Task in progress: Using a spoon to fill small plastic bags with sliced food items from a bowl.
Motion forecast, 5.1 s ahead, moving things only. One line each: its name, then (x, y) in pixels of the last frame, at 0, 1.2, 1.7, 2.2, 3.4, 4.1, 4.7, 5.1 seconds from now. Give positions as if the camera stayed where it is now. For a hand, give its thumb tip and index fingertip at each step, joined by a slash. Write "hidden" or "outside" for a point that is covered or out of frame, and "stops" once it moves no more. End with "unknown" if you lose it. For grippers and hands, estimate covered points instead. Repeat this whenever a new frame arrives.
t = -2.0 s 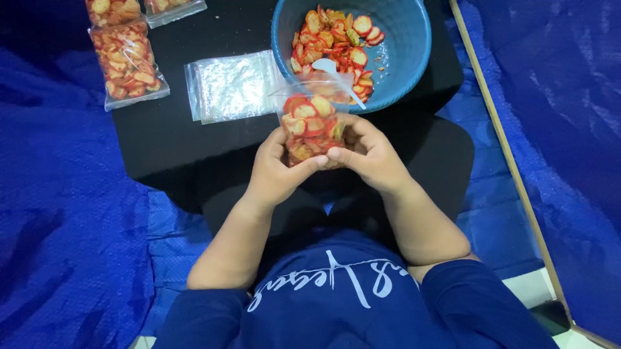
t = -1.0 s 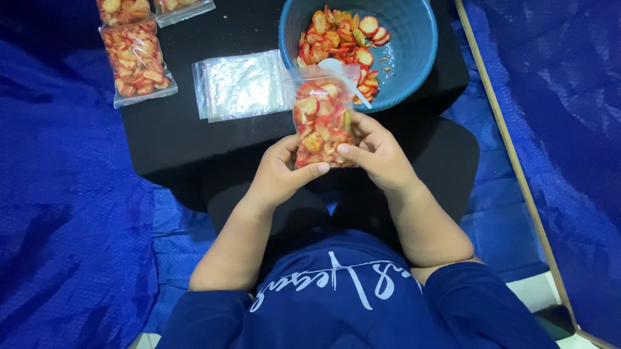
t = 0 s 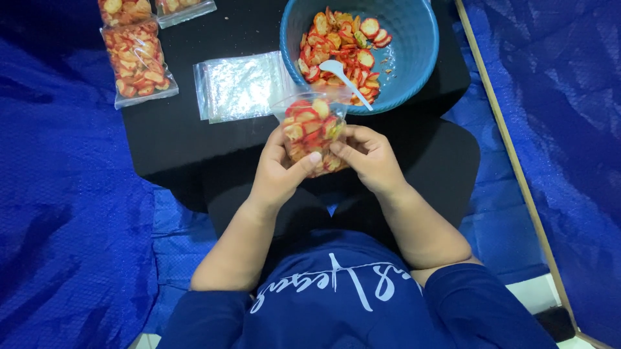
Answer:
clear zip bag filled with red slices: (312, 133) (315, 143) (321, 145) (327, 145) (322, 156) (302, 131) (289, 132) (289, 132)
left hand: (319, 158)/(307, 126) (312, 150)/(304, 125) (325, 151)/(309, 111) (335, 165)/(322, 130) (304, 167)/(317, 155) (277, 142)/(272, 115) (296, 148)/(276, 117) (316, 168)/(295, 128)
right hand: (333, 147)/(331, 134) (326, 163)/(326, 128) (327, 161)/(331, 131) (338, 154)/(340, 120) (353, 134)/(354, 135) (338, 152)/(338, 156) (328, 156)/(328, 159) (332, 151)/(332, 151)

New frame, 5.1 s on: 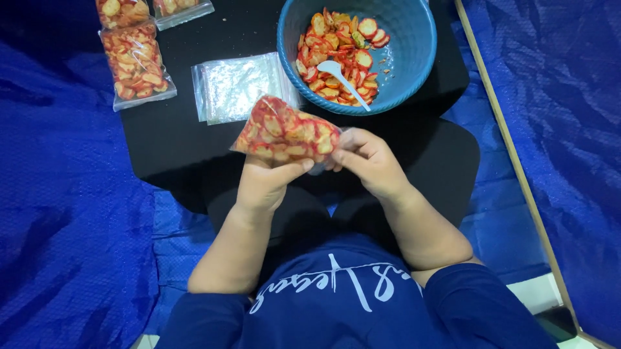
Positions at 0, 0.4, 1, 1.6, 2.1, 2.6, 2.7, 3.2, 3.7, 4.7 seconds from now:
clear zip bag filled with red slices: (289, 134) (319, 143) (327, 153) (311, 144) (311, 148) (315, 149) (312, 148) (315, 148) (318, 148) (325, 152)
left hand: (316, 169)/(295, 130) (224, 161)/(297, 129) (312, 157)/(316, 127) (301, 147)/(307, 134) (323, 173)/(310, 136) (334, 177)/(317, 137) (332, 173)/(316, 133) (325, 172)/(313, 140) (310, 156)/(316, 137) (319, 169)/(307, 125)
right hand: (332, 152)/(332, 152) (365, 123)/(361, 129) (343, 159)/(352, 101) (341, 162)/(353, 105) (344, 153)/(355, 108) (340, 151)/(353, 109) (332, 158)/(349, 109) (330, 161)/(352, 109) (337, 150)/(354, 109) (327, 175)/(334, 120)

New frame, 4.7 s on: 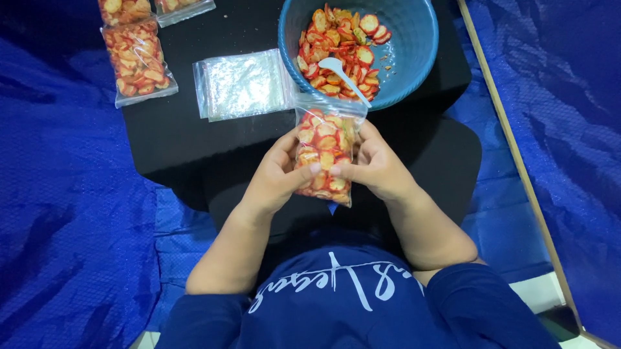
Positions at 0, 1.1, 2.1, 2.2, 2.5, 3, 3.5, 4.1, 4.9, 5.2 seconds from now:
clear zip bag filled with red slices: (327, 150) (301, 136) (337, 172) (340, 177) (337, 157) (324, 157) (325, 159) (326, 161) stops
left hand: (321, 167)/(309, 122) (298, 150)/(269, 102) (291, 157)/(328, 143) (307, 180)/(333, 156) (328, 176)/(329, 143) (321, 157)/(320, 139) (317, 159)/(314, 132) (321, 164)/(321, 140) (321, 135)/(327, 127) (318, 135)/(323, 131)
right hand: (328, 173)/(336, 118) (335, 160)/(337, 166) (376, 144)/(380, 152) (377, 142)/(381, 151) (398, 119)/(353, 122) (348, 149)/(342, 131) (344, 133)/(336, 125) (344, 131)/(336, 125) (339, 133)/(333, 126) (340, 133)/(335, 132)

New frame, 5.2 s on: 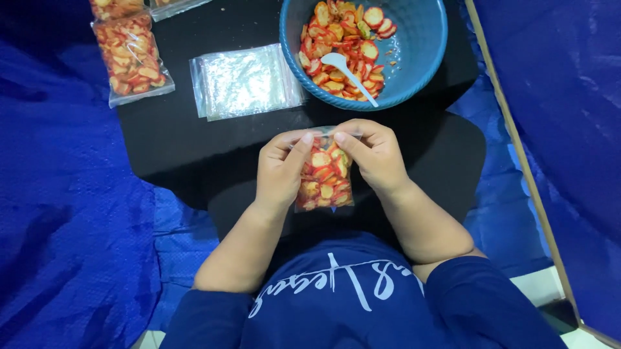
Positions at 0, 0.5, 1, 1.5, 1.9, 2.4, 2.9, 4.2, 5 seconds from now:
left hand: (313, 141)/(319, 137) (321, 145)/(323, 138) (318, 143)/(321, 138) (319, 141)/(325, 135) (318, 141)/(324, 135) (322, 142)/(323, 136) stops

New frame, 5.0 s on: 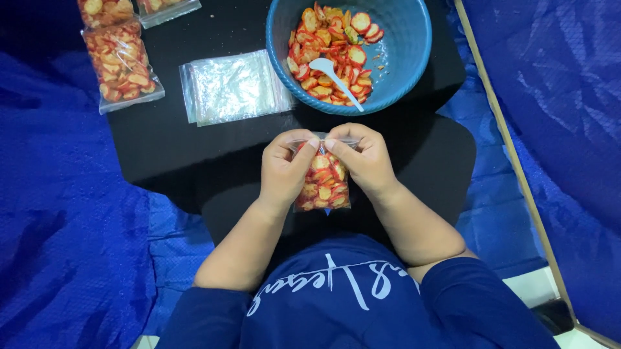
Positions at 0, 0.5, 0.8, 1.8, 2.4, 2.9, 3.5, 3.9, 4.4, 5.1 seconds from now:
clear zip bag filled with red slices: (323, 174) (322, 172) (322, 173) (344, 136) (273, 140) (315, 139) (323, 135) (320, 127) (311, 134) (169, 89)
left hand: (317, 144)/(317, 140) (314, 142)/(316, 138) (314, 145)/(315, 141) (279, 137)/(287, 136) (300, 174)/(292, 134) (327, 170)/(307, 119) (289, 159)/(292, 97) (323, 162)/(308, 117) (319, 162)/(305, 119) (199, 125)/(148, 71)
right hand: (326, 146)/(325, 144) (332, 143)/(330, 143) (327, 147)/(327, 146) (384, 120)/(377, 119) (330, 187)/(326, 133) (323, 164)/(326, 139) (325, 156)/(338, 143) (326, 159)/(331, 123) (332, 145)/(327, 128) (230, 127)/(219, 75)

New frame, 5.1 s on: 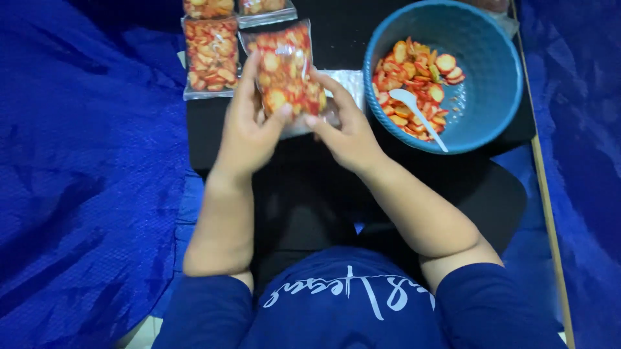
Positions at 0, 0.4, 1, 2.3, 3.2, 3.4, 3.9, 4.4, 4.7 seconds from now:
clear zip bag filled with red slices: (284, 76) (250, 51) (258, 49) stops
empty clear zip bag: hidden hidden (314, 112) (341, 97) (382, 167) (380, 164) (379, 162) (384, 169) (383, 175)
left hand: (284, 115)/(258, 56) (248, 77)/(234, 25) (258, 95)/(254, 53) (328, 129)/(320, 122) (401, 200)/(391, 115) (401, 193)/(388, 120) (394, 188)/(387, 116) (407, 187)/(402, 130) (405, 183)/(406, 126)
right hand: (310, 123)/(314, 74) (277, 91)/(280, 41) (314, 150)/(306, 125) (380, 172)/(377, 144) (380, 179)/(388, 172) (394, 172)/(406, 156) (395, 167)/(394, 173) (373, 175)/(400, 179) (375, 177)/(385, 184)

